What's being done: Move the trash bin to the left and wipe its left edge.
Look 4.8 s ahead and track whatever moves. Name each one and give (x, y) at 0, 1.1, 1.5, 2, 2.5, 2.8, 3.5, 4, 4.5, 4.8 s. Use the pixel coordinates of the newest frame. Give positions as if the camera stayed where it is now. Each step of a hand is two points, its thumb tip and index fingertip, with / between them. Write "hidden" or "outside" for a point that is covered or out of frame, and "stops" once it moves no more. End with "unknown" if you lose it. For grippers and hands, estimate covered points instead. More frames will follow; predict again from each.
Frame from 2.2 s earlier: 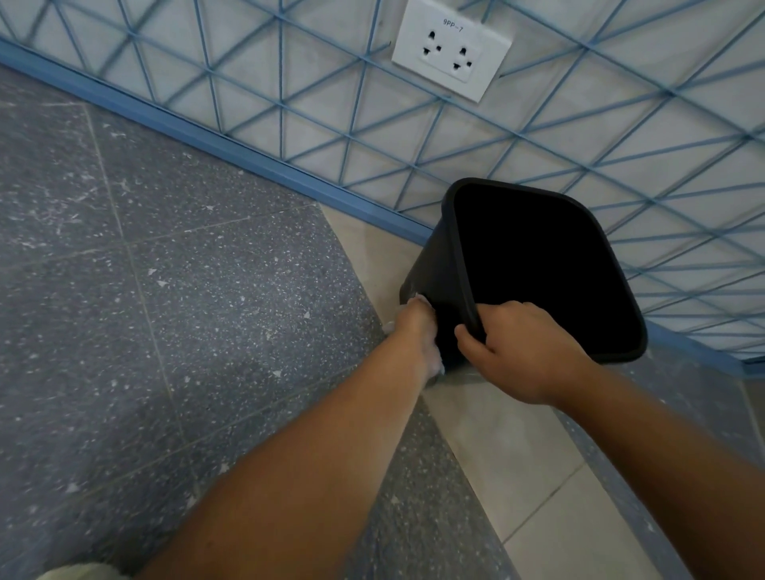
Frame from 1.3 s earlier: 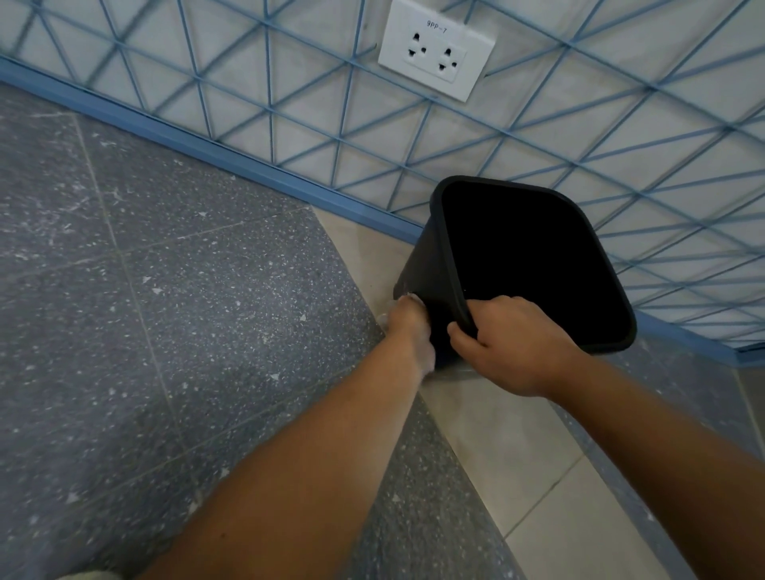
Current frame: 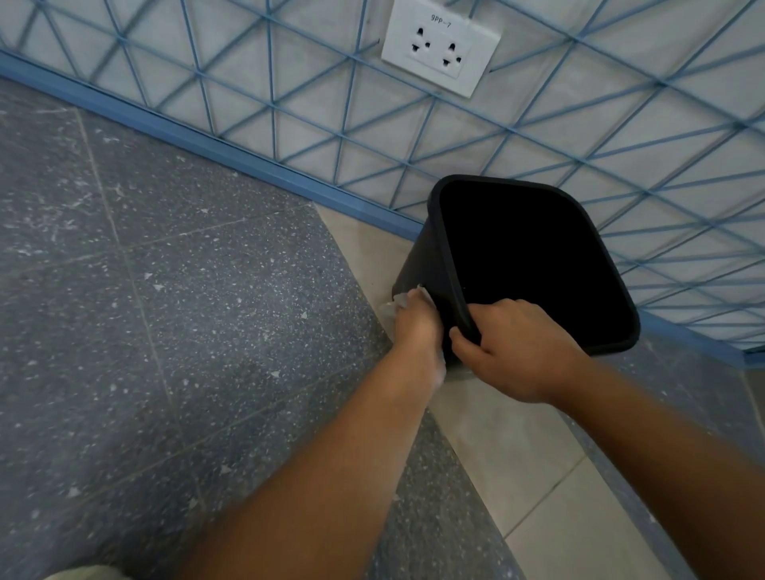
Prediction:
grey wiping cloth: (404, 301) (369, 339) (417, 283) (408, 282) (401, 264) (405, 267) (405, 291) (394, 269) (406, 256) (406, 274)
left hand: (416, 295)/(436, 298) (346, 305)/(373, 308) (418, 257)/(420, 252) (395, 263)/(403, 267) (398, 264)/(403, 249) (398, 264)/(411, 253) (383, 267)/(397, 270) (394, 267)/(393, 252) (388, 251)/(404, 256) (394, 250)/(405, 259)
right hand: (447, 327)/(475, 349) (454, 332)/(485, 353) (428, 320)/(433, 310) (444, 311)/(453, 323) (444, 318)/(458, 334) (443, 319)/(456, 336) (442, 319)/(455, 336) (443, 319)/(461, 337) stops

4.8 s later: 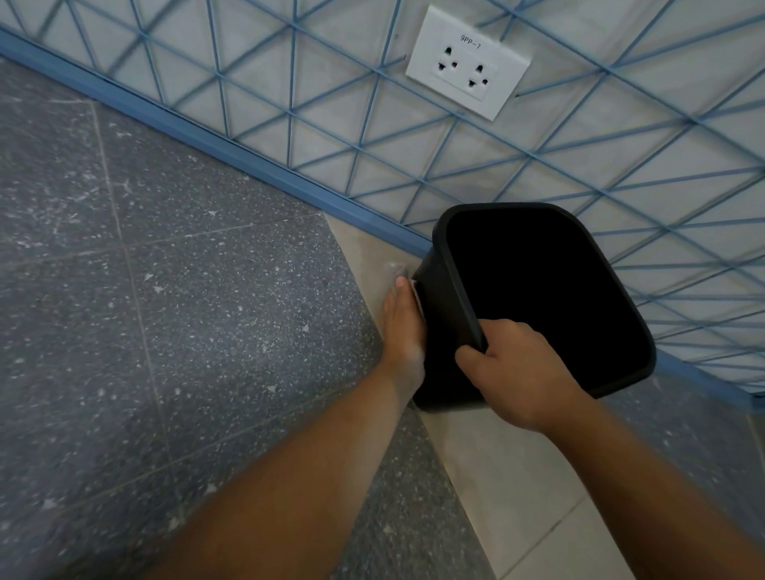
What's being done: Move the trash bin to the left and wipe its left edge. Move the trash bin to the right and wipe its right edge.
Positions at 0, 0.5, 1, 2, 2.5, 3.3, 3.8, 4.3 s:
black plastic trash bin: (528, 304) (527, 306) (524, 302) (521, 300) (520, 299) (526, 323) (602, 375) (572, 343)
grey wiping cloth: (414, 292) (417, 295) (409, 279) (421, 249) (398, 338) (345, 322) (364, 324) (373, 304)
left hand: (404, 267)/(413, 275) (401, 270)/(416, 281) (409, 278)/(414, 266) (417, 256)/(439, 243) (384, 317)/(397, 325) (333, 282)/(360, 302) (354, 277)/(368, 311) (363, 270)/(374, 283)
right hand: (455, 344)/(474, 367) (454, 344)/(476, 367) (453, 344)/(476, 367) (457, 344)/(479, 366) (446, 332)/(465, 360) (565, 399)/(551, 377) (528, 363)/(579, 390) (532, 332)/(508, 321)

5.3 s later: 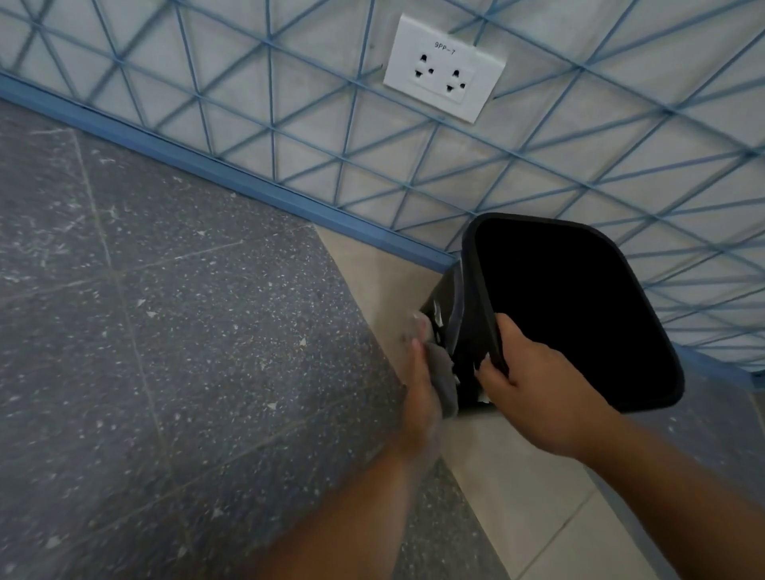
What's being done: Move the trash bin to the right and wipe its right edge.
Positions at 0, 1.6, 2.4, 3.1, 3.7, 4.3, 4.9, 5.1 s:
grey wiping cloth: (439, 365) (441, 349) (436, 341) (442, 370) (433, 364) (435, 360) (433, 361) (444, 361)
left hand: (436, 335)/(465, 352) (437, 332)/(422, 325) (427, 322)/(416, 307) (435, 344)/(417, 319) (418, 335)/(407, 316) (415, 346)/(411, 323) (418, 340)/(407, 323) (432, 341)/(418, 321)
right hand: (471, 354)/(470, 330) (471, 359)/(465, 342) (471, 357)/(470, 347) (469, 364)/(468, 358) (468, 361)/(472, 361) (472, 359)/(471, 354) (473, 358)/(487, 369) (472, 360)/(489, 372)

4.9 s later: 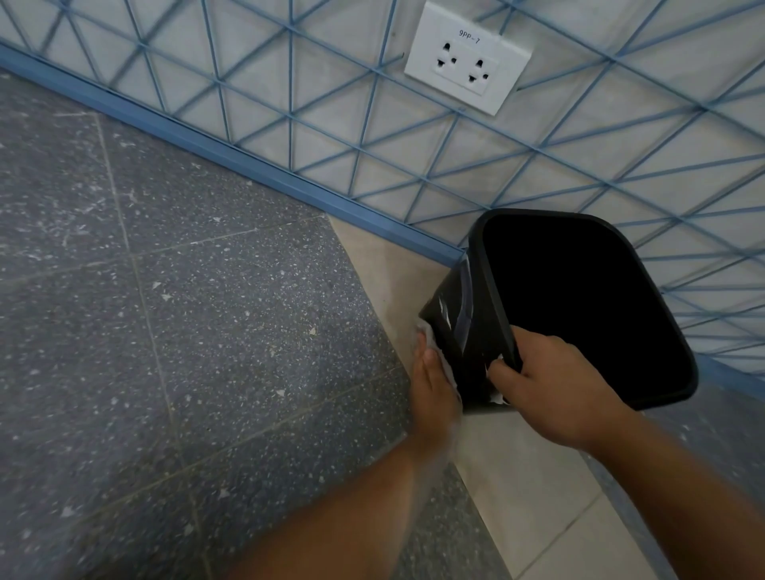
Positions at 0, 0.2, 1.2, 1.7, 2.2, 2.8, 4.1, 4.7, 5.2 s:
grey wiping cloth: (442, 359) (454, 360) (441, 355) (433, 324) (456, 298) (457, 310) (459, 307) (455, 313) (446, 315)
left hand: (428, 336)/(418, 319) (443, 338)/(429, 318) (427, 335)/(418, 310) (418, 300)/(431, 299) (453, 274)/(432, 261) (450, 296)/(439, 264) (449, 285)/(437, 264) (450, 292)/(432, 266) unknown

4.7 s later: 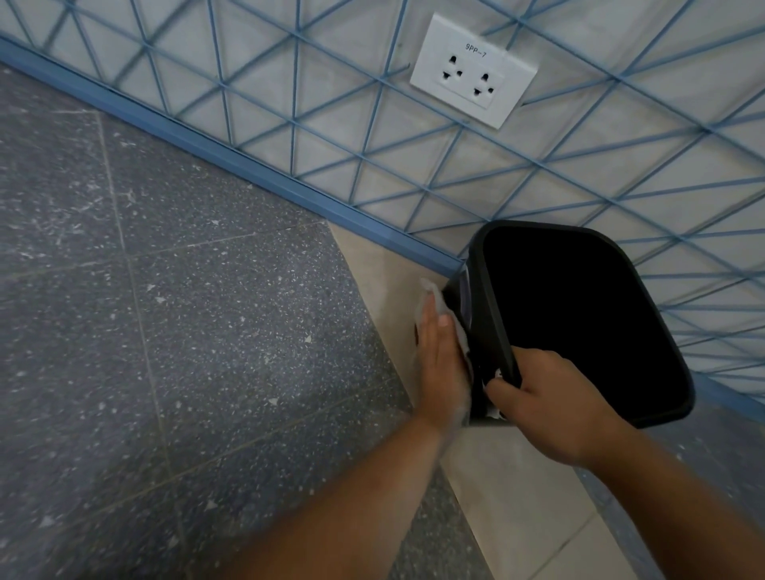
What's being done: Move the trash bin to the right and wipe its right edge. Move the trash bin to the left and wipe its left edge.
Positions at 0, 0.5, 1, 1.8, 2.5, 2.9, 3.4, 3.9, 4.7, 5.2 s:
black plastic trash bin: (559, 323) (560, 319) (555, 317) (553, 315) (555, 318) (553, 317) (553, 317) (540, 312) (542, 334) (538, 319)
grey wiping cloth: (453, 324) (444, 326) (436, 327) (433, 325) (449, 308) (438, 316) (444, 318) (364, 315) (432, 297) (442, 287)
right hand: (484, 378)/(506, 396) (484, 373)/(499, 389) (478, 375)/(499, 390) (477, 374)/(496, 389) (481, 373)/(500, 391) (478, 371)/(497, 387) (480, 374)/(498, 389) (478, 368)/(489, 385) (467, 363)/(461, 329) (472, 382)/(487, 390)

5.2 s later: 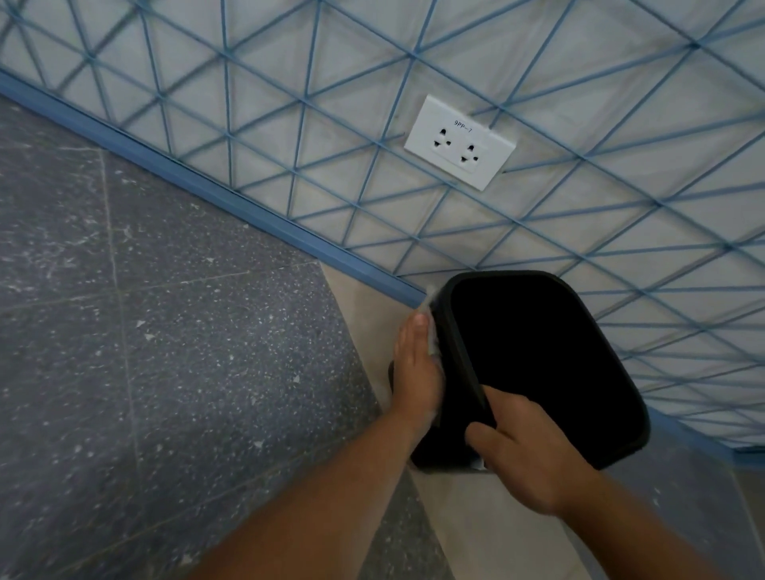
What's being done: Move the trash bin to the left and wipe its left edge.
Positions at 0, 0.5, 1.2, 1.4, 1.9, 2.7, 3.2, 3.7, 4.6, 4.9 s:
black plastic trash bin: (522, 368) (527, 368) (521, 369) (536, 379) (551, 415) (551, 399) stops
grey wiping cloth: (432, 331) (432, 332) (364, 335) (359, 344) (402, 368) (466, 372) (462, 376) (453, 386) (457, 379) (460, 377)
left hand: (434, 310)/(431, 306) (422, 310)/(419, 308) (347, 328)/(366, 317) (339, 332)/(359, 316) (383, 358)/(402, 341) (453, 363)/(477, 356) (457, 359)/(478, 361) (443, 361)/(454, 362) (441, 361)/(463, 351) (444, 358)/(466, 359)
right hand: (462, 427)/(476, 436) (471, 426)/(485, 437) (465, 403)/(475, 430) (456, 369)/(451, 385) (479, 435)/(477, 454) (462, 422)/(483, 436) (460, 406)/(476, 430) stops

